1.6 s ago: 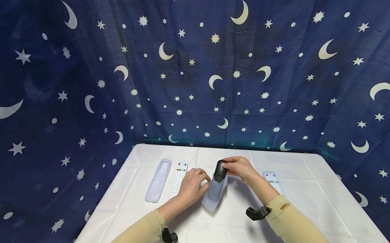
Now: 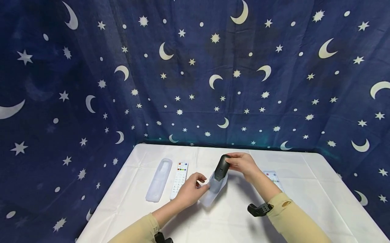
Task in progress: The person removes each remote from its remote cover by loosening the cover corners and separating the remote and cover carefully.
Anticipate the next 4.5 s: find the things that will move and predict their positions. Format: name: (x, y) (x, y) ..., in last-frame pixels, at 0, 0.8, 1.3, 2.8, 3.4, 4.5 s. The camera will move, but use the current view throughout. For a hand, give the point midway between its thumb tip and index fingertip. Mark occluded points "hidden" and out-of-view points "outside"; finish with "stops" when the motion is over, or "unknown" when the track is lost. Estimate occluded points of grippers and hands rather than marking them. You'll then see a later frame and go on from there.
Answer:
black remote control: (219, 174) (216, 178) (216, 174) (217, 175) (220, 170) (226, 165)
short translucent remote cover: (213, 190) (212, 198) (214, 195) (214, 203) (214, 201) (206, 197)
left hand: (209, 184) (218, 196) (218, 190) (216, 194) (215, 195) (205, 190)
right hand: (227, 158) (224, 159) (222, 163) (221, 166) (225, 161) (231, 158)

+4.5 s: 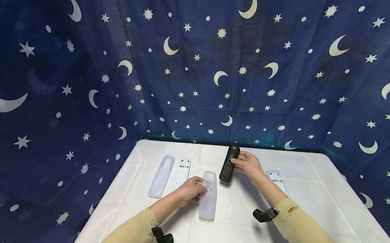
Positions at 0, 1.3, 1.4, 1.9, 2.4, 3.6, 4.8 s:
black remote control: (229, 164) (224, 168) (224, 168) (221, 174) (220, 181) (222, 184) (225, 185)
short translucent remote cover: (208, 195) (205, 180) stops
left hand: (208, 188) (205, 171) (206, 171) (204, 174) (202, 176) (201, 177) (243, 180)
right hand: (235, 157) (229, 168) (228, 168) (225, 177) (222, 186) (224, 191) (268, 178)

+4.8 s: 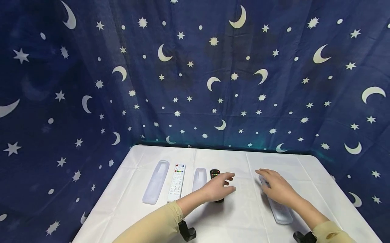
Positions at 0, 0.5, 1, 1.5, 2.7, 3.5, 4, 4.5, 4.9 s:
white remote control: (277, 202) (277, 202) (276, 196) (274, 193) (249, 173) (247, 167) (248, 170) (250, 181) (249, 188)
long translucent remote cover: (278, 204) (278, 204) (277, 197) (274, 195) (249, 175) (247, 168) (247, 171) (250, 181) (249, 189)
left hand: (237, 182) (262, 193) (272, 198) (271, 195) (241, 169) (240, 167) (233, 169) (239, 180) (239, 184)
right hand: (261, 179) (279, 181) (282, 191) (280, 190) (251, 168) (249, 167) (250, 170) (249, 181) (249, 181)

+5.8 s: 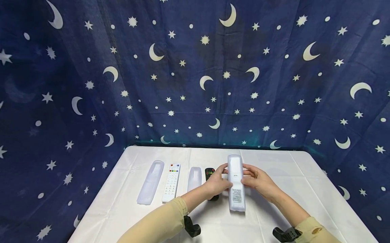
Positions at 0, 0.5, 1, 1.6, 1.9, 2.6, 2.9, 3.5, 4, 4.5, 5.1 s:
left hand: (233, 175) (233, 175) (234, 161) (236, 162) (236, 168) (238, 171) (238, 172) (240, 174) (236, 165) (232, 160) (230, 170)
right hand: (243, 173) (243, 174) (243, 175) (244, 161) (244, 160) (245, 160) (247, 160) (246, 167) stops

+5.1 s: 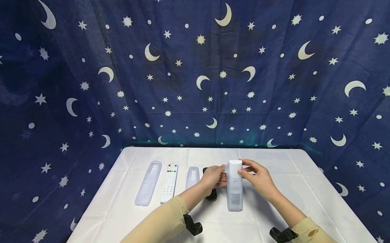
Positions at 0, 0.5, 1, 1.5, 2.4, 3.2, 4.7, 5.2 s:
left hand: (228, 169) (231, 168) (231, 171) (231, 177) (230, 176) (230, 181) (225, 181) (228, 178)
right hand: (241, 166) (244, 164) (246, 173) (246, 177) (245, 176) (247, 183) (239, 162) (240, 160)

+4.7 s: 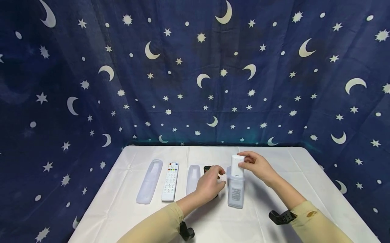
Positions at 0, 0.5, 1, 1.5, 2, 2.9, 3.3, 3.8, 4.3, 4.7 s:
long translucent remote cover: (236, 190) (235, 190) (238, 191) (233, 192) (232, 193) (231, 196) (234, 193) (233, 191) (233, 191) (238, 194)
left hand: (226, 179) (229, 176) (231, 181) (240, 178) (237, 178) (242, 183) (235, 178) (227, 177) (228, 177) (230, 183)

